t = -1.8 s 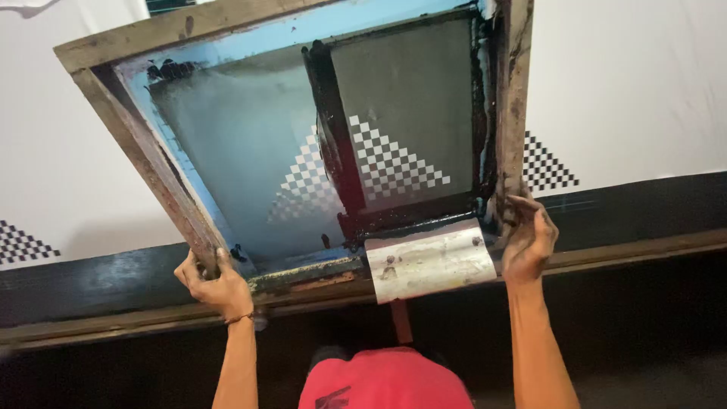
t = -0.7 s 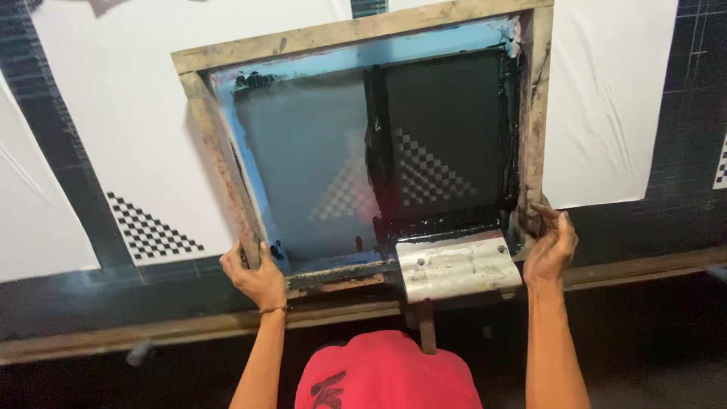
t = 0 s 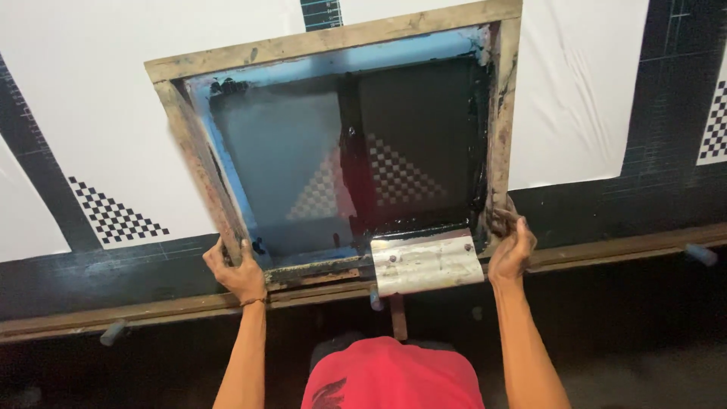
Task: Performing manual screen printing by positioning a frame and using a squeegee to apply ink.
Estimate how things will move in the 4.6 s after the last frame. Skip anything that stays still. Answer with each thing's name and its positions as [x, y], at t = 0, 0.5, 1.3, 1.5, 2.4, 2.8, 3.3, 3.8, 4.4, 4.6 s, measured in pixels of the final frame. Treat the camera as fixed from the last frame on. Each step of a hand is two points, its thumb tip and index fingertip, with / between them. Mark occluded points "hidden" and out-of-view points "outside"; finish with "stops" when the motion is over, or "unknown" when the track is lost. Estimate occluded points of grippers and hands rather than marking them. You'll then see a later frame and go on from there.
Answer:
metal-handled squeegee: [426, 261] [425, 263] [424, 263] [423, 259] [425, 255] [429, 250] [434, 254] [411, 146] [420, 241] [420, 193]
left hand: [244, 243]/[224, 237] [240, 243]/[222, 238] [388, 298]/[392, 276] [393, 277]/[393, 269] [390, 275]/[394, 269] [394, 269]/[397, 261] [397, 271]/[404, 263] [363, 162]/[375, 151] [379, 260]/[389, 247] [376, 213]/[383, 202]
right hand: [521, 216]/[509, 208] [512, 218]/[498, 212] [458, 281]/[456, 263] [464, 264]/[457, 251] [462, 252]/[457, 250] [476, 247]/[463, 246] [485, 251]/[468, 247] [449, 136]/[452, 141] [461, 241]/[457, 234] [467, 181]/[466, 183]

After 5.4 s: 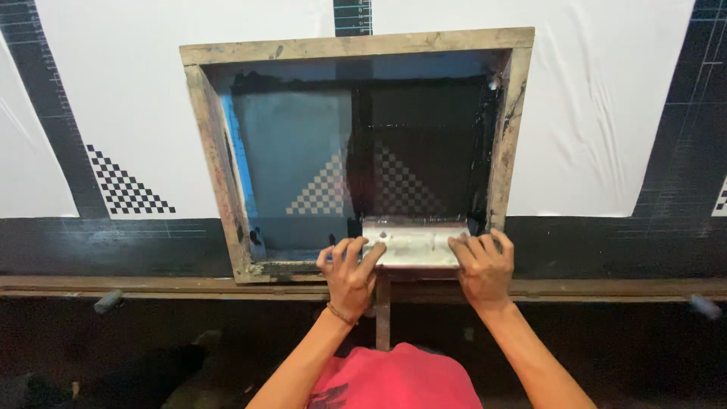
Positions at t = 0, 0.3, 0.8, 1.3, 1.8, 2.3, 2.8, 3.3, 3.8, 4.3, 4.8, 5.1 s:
wooden screen printing frame: [361, 160] [361, 160] [361, 160] [361, 160] [361, 160] [361, 160] [361, 160] [353, 164] [351, 162] [354, 158] [354, 149] [352, 146]
metal-handled squeegee: [416, 245] [419, 198] [419, 151] [416, 224] [415, 249] [420, 270] [417, 274] stops
left hand: [371, 260]/[383, 248] [374, 208]/[380, 202] [373, 162]/[381, 155] [374, 231]/[384, 226] [376, 259]/[385, 251] [385, 282]/[391, 273] [349, 283]/[347, 265] [246, 236]/[215, 226] [240, 234]/[219, 225] [230, 230]/[210, 221] stops
right hand: [454, 244]/[452, 247] [463, 190]/[465, 195] [457, 143]/[466, 151] [451, 220]/[454, 225] [453, 242]/[453, 247] [461, 268]/[455, 265] [445, 287]/[459, 268] [493, 237]/[491, 225] [510, 241]/[499, 225] [515, 239]/[493, 227] [522, 241]/[501, 229] [523, 241]/[503, 228]

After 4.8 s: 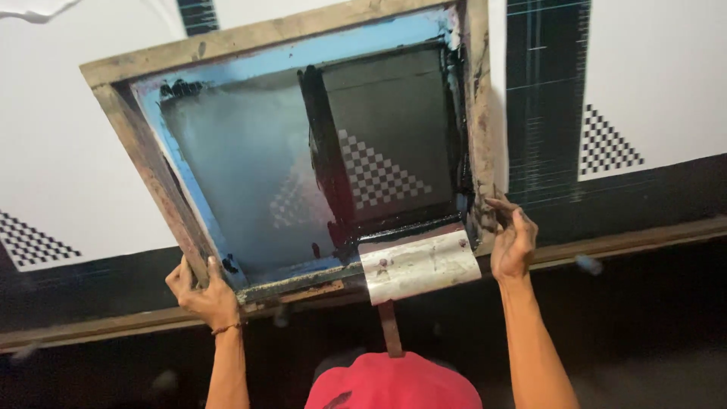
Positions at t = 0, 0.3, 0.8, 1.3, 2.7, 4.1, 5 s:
left hand: [215, 259]/[189, 253] [213, 261]/[186, 257] [212, 261]/[184, 256] [215, 262]/[185, 254] [213, 264]/[184, 258] [372, 297]/[377, 283] [367, 291]/[370, 281]
right hand: [516, 208]/[492, 200] [517, 207]/[494, 198] [521, 206]/[499, 197] [513, 202]/[493, 193] [493, 209]/[480, 203] [464, 278]/[447, 259] [458, 268]/[441, 256]

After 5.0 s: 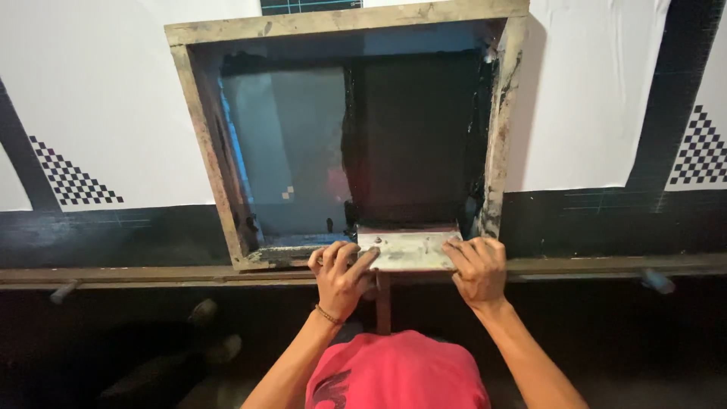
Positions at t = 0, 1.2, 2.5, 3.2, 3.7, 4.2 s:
metal-handled squeegee: [410, 250] [417, 228] [418, 220] [420, 125] [419, 194] [417, 230]
left hand: [371, 264]/[376, 254] [374, 239]/[382, 229] [378, 228]/[382, 223] [363, 136]/[379, 130] [371, 204]/[384, 197] [381, 245]/[385, 234]
right hand: [459, 263]/[445, 248] [467, 238]/[457, 228] [469, 225]/[464, 223] [475, 132]/[466, 125] [472, 204]/[459, 194] [467, 242]/[454, 229]

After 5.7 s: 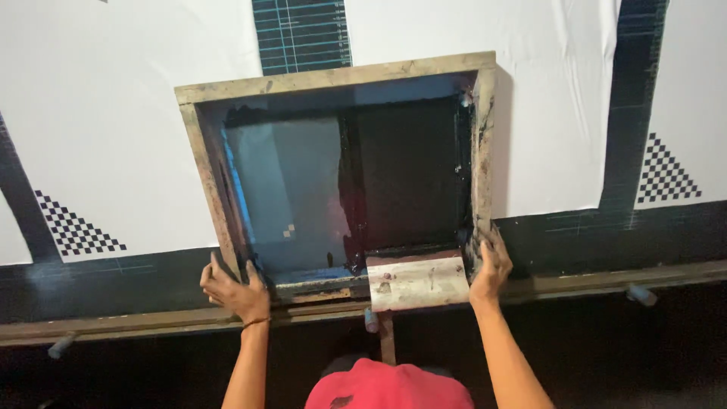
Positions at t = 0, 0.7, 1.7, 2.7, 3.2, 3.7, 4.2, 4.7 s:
wooden screen printing frame: [350, 184] [351, 183] [354, 167] [352, 174] stops
left hand: [246, 264]/[212, 254] [243, 267]/[219, 253] [246, 264]/[225, 245] [247, 260]/[224, 247] [245, 263]/[222, 247] [243, 264]/[222, 250] [244, 261]/[222, 248] [265, 268]/[226, 255]
right hand: [484, 240]/[481, 228] [499, 240]/[487, 228] [504, 260]/[510, 249] [514, 250]/[516, 247] [511, 246]/[493, 238] [505, 261]/[510, 253] [504, 245]/[494, 242] [474, 258]/[481, 250]

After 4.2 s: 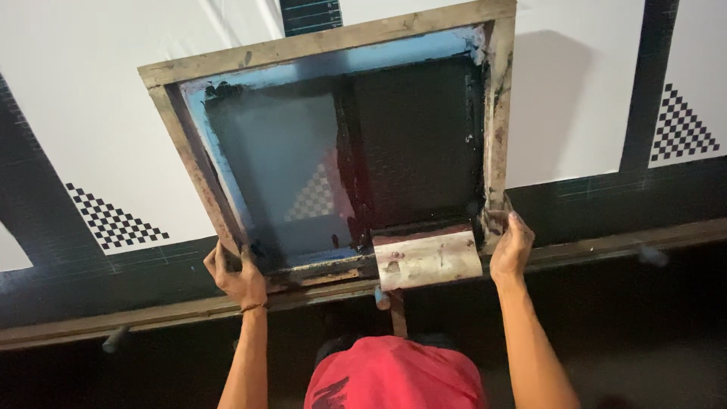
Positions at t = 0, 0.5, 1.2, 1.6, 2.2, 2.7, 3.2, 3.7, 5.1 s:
metal-handled squeegee: [426, 258] [430, 260] [429, 253] [420, 267] [414, 252] [420, 183] [426, 154] [425, 236] [425, 236]
left hand: [244, 249]/[220, 239] [268, 256]/[226, 248] [390, 282]/[393, 270] [374, 287]/[383, 276] [367, 278]/[379, 264] [369, 205]/[377, 202] [374, 168]/[385, 166] [375, 254]/[388, 243] [377, 254]/[385, 246]
right hand: [512, 213]/[502, 210] [483, 230]/[489, 221] [478, 265]/[461, 246] [464, 273]/[450, 261] [464, 256]/[445, 245] [478, 177]/[468, 173] [485, 152]/[471, 147] [478, 250]/[460, 234] [473, 242]/[469, 228]

